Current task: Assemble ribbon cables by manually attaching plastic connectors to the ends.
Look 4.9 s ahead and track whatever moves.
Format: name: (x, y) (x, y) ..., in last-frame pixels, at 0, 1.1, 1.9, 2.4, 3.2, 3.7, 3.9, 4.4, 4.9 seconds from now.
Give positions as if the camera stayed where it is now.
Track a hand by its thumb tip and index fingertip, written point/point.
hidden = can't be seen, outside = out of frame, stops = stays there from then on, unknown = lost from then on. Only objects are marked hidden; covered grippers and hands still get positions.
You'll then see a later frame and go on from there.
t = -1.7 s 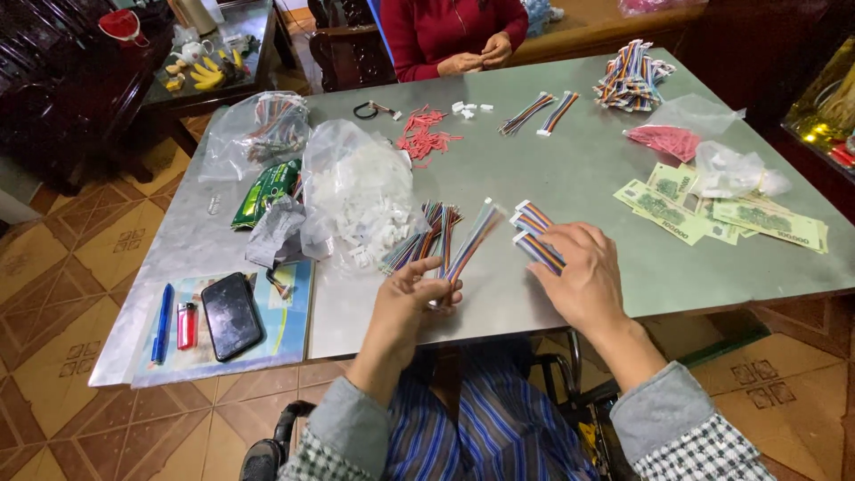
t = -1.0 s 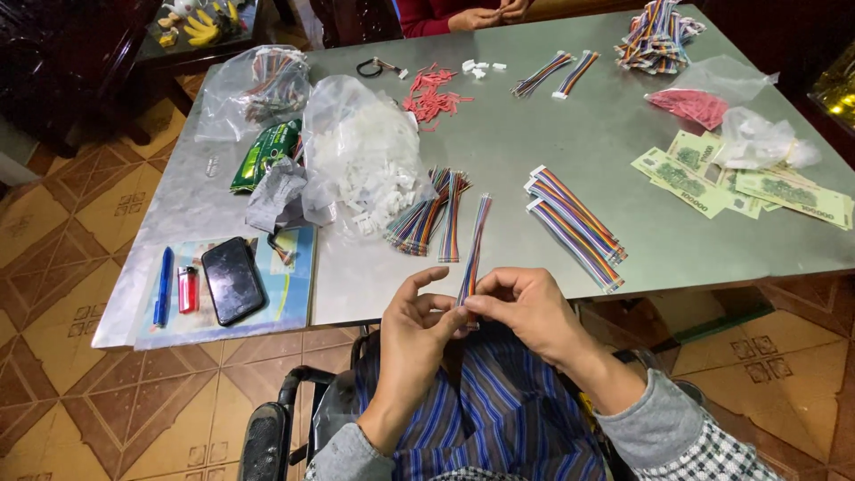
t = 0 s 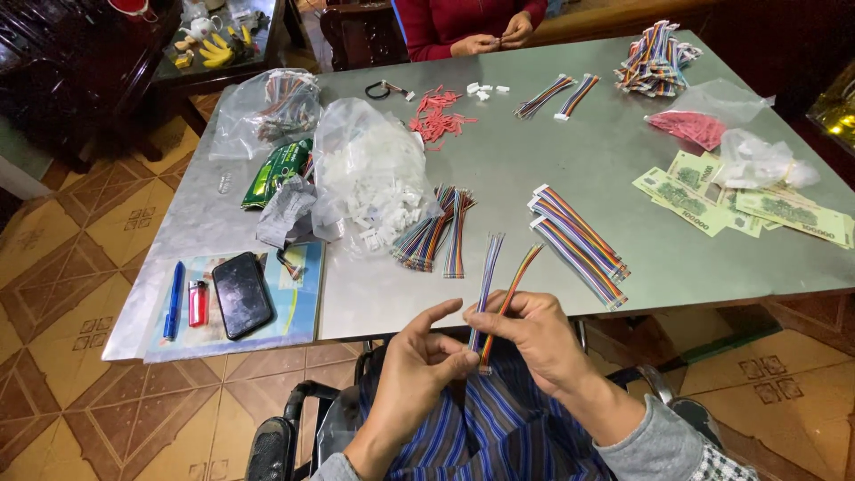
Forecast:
rainbow ribbon cable: (493, 305) (498, 369) (521, 330) (521, 326) (521, 322) (517, 323) (516, 324) (522, 333) (510, 345)
left hand: (479, 354)/(463, 301) (466, 322)/(462, 334) (393, 221)/(375, 202) (387, 213)/(383, 219) (390, 257)/(384, 257) (352, 256)/(364, 250) (362, 298)/(364, 284) (403, 309)/(403, 297) (438, 309)/(448, 292)
right hand: (470, 317)/(475, 322) (464, 339)/(483, 350) (482, 298)/(487, 303) (483, 301)/(489, 305) (481, 298)/(485, 298) (479, 297)/(484, 298) (480, 298)/(484, 299) (483, 306)/(487, 306) (471, 319)/(467, 318)

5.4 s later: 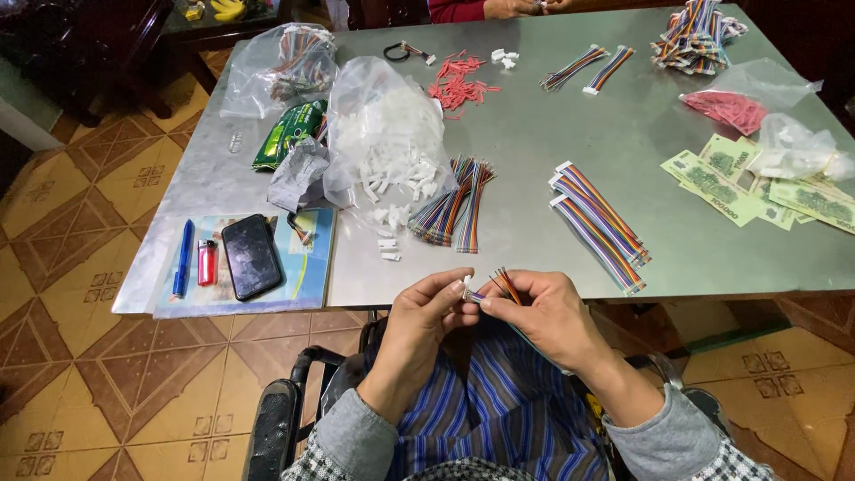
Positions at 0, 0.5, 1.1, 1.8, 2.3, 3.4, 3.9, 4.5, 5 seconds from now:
rainbow ribbon cable: (525, 329) (529, 332) (529, 334) (526, 333) (518, 327) (505, 327) (514, 319) (485, 281) (498, 316)
white plastic connector: (466, 286) (472, 292) (472, 296) (473, 295) (476, 290) (477, 288) (496, 260) (469, 215) (492, 250)
left hand: (463, 286)/(469, 273) (466, 291)/(472, 277) (468, 305)/(471, 285) (472, 302)/(477, 283) (473, 294)/(478, 297) (469, 287)/(466, 308) (502, 323)/(501, 315) (497, 330)/(482, 345) (510, 372)/(495, 377)
right hand: (479, 303)/(480, 301) (489, 302)/(494, 313) (486, 303)/(494, 321) (478, 311)/(485, 319) (481, 305)/(477, 316) (476, 304)/(486, 321) (494, 277)/(491, 282) (484, 318)/(490, 327) (500, 288)/(506, 295)

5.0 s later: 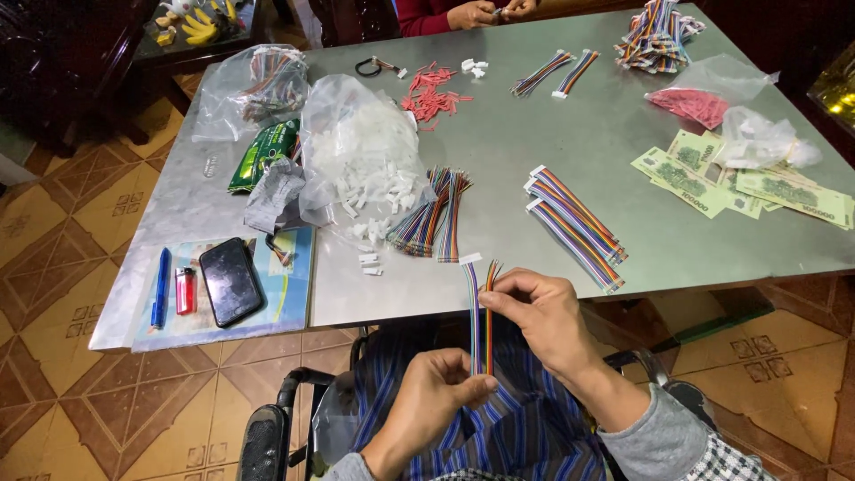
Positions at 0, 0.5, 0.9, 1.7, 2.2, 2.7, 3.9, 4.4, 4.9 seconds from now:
rainbow ribbon cable: (481, 325) (493, 359) (495, 381) (499, 369) (517, 361) (515, 376) (523, 375) (516, 380) (506, 358)
white plastic connector: (470, 259) (465, 295) hidden hidden (449, 337) (451, 318) stops
left hand: (497, 380)/(482, 386) (465, 331)/(439, 301) (471, 321)/(464, 329) (461, 309)/(455, 327) (452, 325)/(454, 312) (448, 311)/(450, 297) (458, 328)/(457, 307) stops
right hand: (480, 296)/(486, 303) (474, 310)/(487, 323) (467, 339)/(491, 344) (467, 324)/(477, 335) (475, 310)/(477, 318) (468, 319)/(468, 326) (476, 316)/(479, 329) (473, 318)/(481, 336) (468, 318)/(471, 333)

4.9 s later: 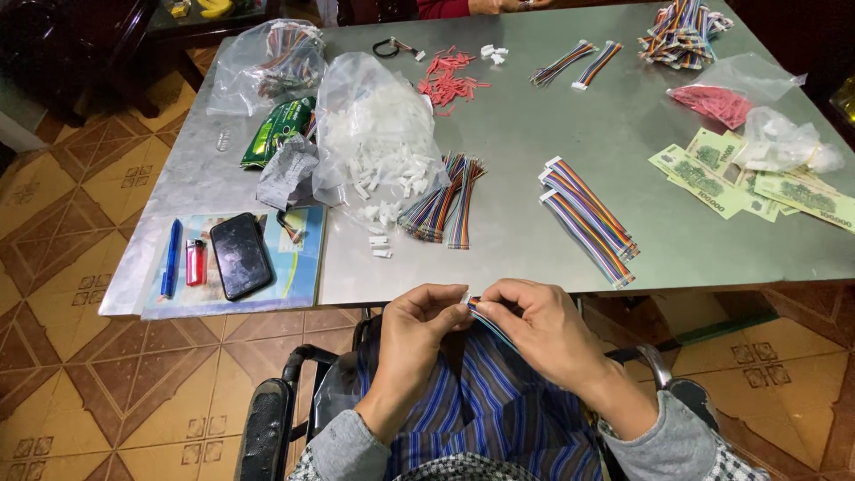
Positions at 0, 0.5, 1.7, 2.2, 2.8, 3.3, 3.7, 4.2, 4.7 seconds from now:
rainbow ribbon cable: (514, 345) (507, 341) (505, 336) (502, 336) (485, 335) (502, 350) (493, 348) (538, 328) (528, 317)
white plastic connector: (465, 298) (467, 299) (466, 297) (466, 297) (457, 301) (450, 304) (442, 299) (495, 263) (493, 256)
left hand: (466, 306)/(465, 292) (469, 308)/(467, 295) (466, 305)/(468, 291) (468, 304)/(468, 290) (454, 291)/(459, 300) (456, 294)/(457, 314) (446, 288)/(443, 315) (467, 231)/(440, 223) (456, 238)/(438, 224)
right hand: (478, 303)/(481, 318) (476, 303)/(480, 318) (476, 301)/(476, 307) (476, 300)/(477, 307) (465, 314)/(462, 310) (462, 316)/(464, 316) (473, 338)/(482, 355) (514, 301)/(522, 323) (511, 299)/(517, 318)

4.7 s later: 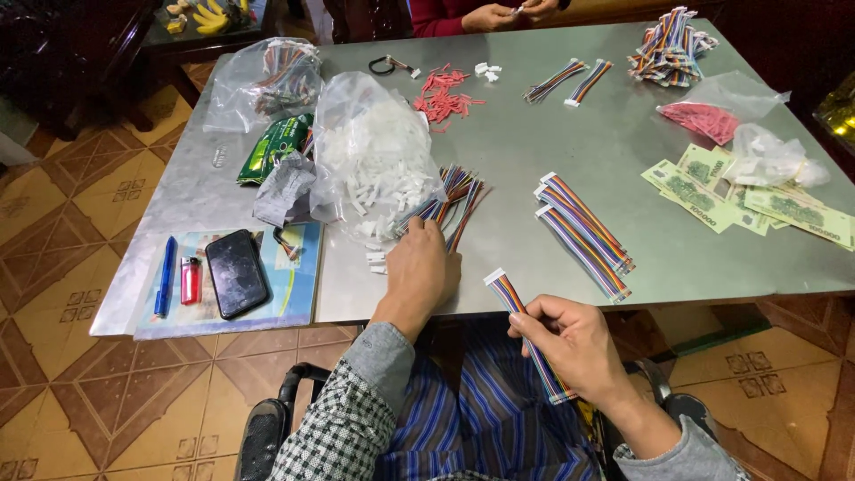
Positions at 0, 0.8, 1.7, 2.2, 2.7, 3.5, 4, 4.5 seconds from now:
rainbow ribbon cable: (530, 337) (549, 305) (524, 347) (534, 344) (571, 232) (592, 239) stops
rainbow ribbon cable: (462, 220) (483, 235) (513, 267) (498, 262) (431, 258) (477, 269) (506, 292) (512, 316)
white plastic connector: (494, 275) (512, 248) (488, 295) (490, 285) (531, 211) (546, 202) stops
left hand: (454, 255)/(436, 241) (448, 255)/(448, 237) (491, 288)/(489, 294) (481, 282)/(481, 292) (437, 308)/(417, 290) (468, 321)/(446, 295) (481, 340)/(459, 286) (491, 367)/(471, 309)
right hand: (512, 317)/(518, 337) (530, 288)/(527, 299) (498, 296)/(495, 293) (501, 285)/(497, 284) (558, 245)/(564, 212) (472, 316)/(476, 323) (470, 326)/(474, 330) (488, 307)/(489, 307)

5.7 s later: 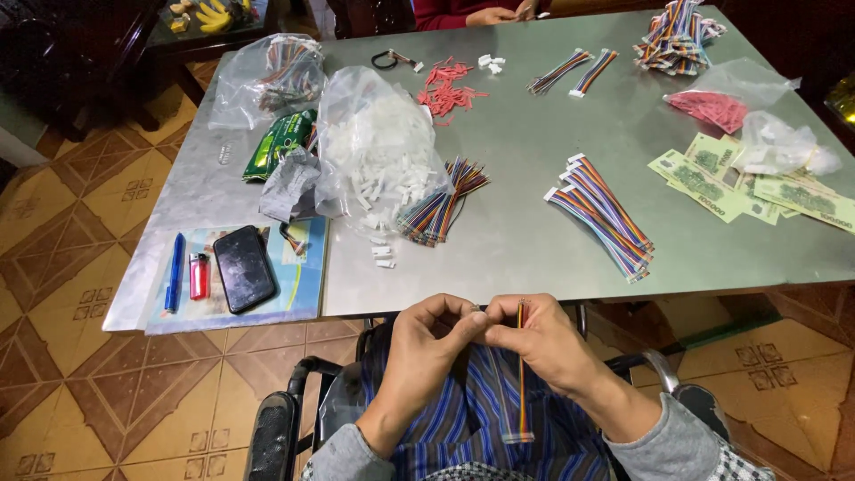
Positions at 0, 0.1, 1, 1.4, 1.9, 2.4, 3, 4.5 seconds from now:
rainbow ribbon cable: (512, 370) (508, 369) (527, 324) (516, 328) (516, 332) (525, 340) (518, 331) (504, 328)
white plastic connector: (385, 263) (385, 263) (432, 282) (454, 290) (460, 295) (464, 299) (462, 302) (469, 297)
left hand: (484, 314)/(478, 326) (478, 312)/(471, 328) (390, 273)/(387, 266) (450, 292)/(455, 282) (456, 293)/(463, 285) (460, 307)/(462, 291) (460, 313)/(462, 295) (459, 296)/(463, 316)
right hand: (480, 332)/(490, 344) (475, 334)/(491, 346) (485, 294)/(487, 292) (469, 308)/(468, 308) (476, 311)/(480, 319) (479, 311)/(483, 324) (481, 312)/(487, 326) (472, 315)/(475, 327)

